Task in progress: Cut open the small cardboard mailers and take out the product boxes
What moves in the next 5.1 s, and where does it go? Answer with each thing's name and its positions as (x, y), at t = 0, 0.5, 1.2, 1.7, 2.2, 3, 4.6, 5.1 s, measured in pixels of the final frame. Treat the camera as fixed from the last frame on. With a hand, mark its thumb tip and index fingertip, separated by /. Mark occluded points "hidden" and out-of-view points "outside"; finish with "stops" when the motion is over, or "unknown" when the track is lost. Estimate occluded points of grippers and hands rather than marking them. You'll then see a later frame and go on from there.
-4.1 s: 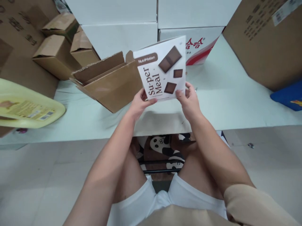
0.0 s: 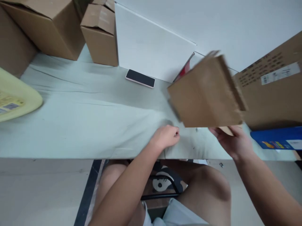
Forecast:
small brown cardboard mailer: (207, 94) (260, 106) (229, 88) stops
small brown cardboard mailer: (101, 35) (101, 35) (101, 35) (101, 35) (101, 35) (92, 54) hidden hidden
left hand: (176, 136)/(177, 139) (180, 131)/(180, 136) (178, 122)/(178, 127) (178, 124)/(178, 128) (161, 121)/(162, 124) (123, 110)/(128, 114) unknown
right hand: (222, 123)/(220, 118) (269, 131)/(273, 125) (235, 89)/(223, 93) (208, 99)/(204, 101) (111, 61)/(110, 49) (110, 74)/(104, 57) (241, 137)/(228, 146) (232, 131)/(222, 139)

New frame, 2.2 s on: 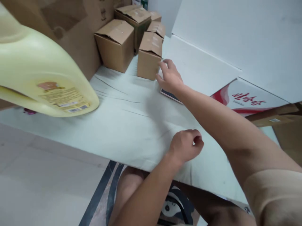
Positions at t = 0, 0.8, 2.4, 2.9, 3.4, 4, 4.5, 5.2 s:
small brown cardboard mailer: (150, 55) (147, 72) hidden hidden (206, 129) (224, 146) (233, 151) (236, 150)
white utility knife: (234, 150) (234, 150) (234, 150) (234, 150) (233, 145) (253, 150) outside (279, 182)
left hand: (198, 142)/(199, 145) (169, 126)/(172, 131) unknown
right hand: (157, 77)/(157, 67) (157, 89)/(154, 75) outside/(285, 195) (292, 178)/(274, 182) (232, 156)/(230, 156) (256, 160)/(256, 156) outside (293, 190)/(276, 177)

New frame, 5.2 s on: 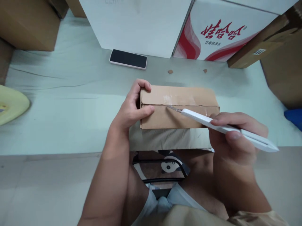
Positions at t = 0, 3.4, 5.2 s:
small brown cardboard mailer: (178, 107) (180, 108) (193, 121)
white utility knife: (224, 127) hidden (213, 94)
left hand: (155, 111)/(149, 94) (155, 112)/(152, 93) (150, 118)/(141, 105)
right hand: (225, 134)/(211, 125) (206, 107)/(208, 106) (204, 129)/(194, 117)

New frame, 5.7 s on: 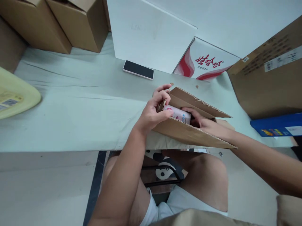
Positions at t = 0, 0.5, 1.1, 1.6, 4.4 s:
small brown cardboard mailer: (193, 121) (193, 123) (193, 123) (192, 123) (123, 74)
pink product box: (178, 115) (176, 116) (178, 117) (178, 117) (204, 119)
left hand: (179, 112)/(163, 108) (176, 113)/(164, 109) (178, 113)/(165, 108) (178, 113)/(165, 108) (187, 123)/(175, 108)
right hand: (185, 127)/(181, 110) (190, 128)/(180, 112) (191, 130)/(188, 112) (190, 133)/(187, 118) (215, 115)/(202, 109)

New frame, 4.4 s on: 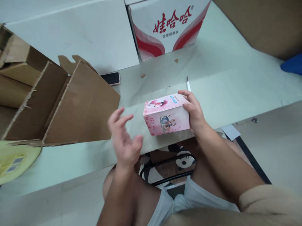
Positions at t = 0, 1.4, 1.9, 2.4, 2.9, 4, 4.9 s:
small brown cardboard mailer: (68, 107) (68, 107) (68, 107) (68, 107) (68, 107) (68, 107) (103, 96)
pink product box: (167, 114) hidden hidden hidden hidden (194, 31) (194, 31)

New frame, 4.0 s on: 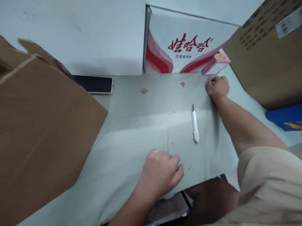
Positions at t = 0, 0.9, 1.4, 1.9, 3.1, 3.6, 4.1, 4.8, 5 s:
small brown cardboard mailer: (45, 129) (99, 121) (131, 117) (187, 171) hidden (231, 56) stops
left hand: (178, 165)/(172, 170) (163, 177)/(165, 176) (149, 173)/(151, 178) (100, 186)/(118, 137) (115, 143)/(117, 129) (126, 139)/(132, 133) (58, 187)/(84, 172) outside outside

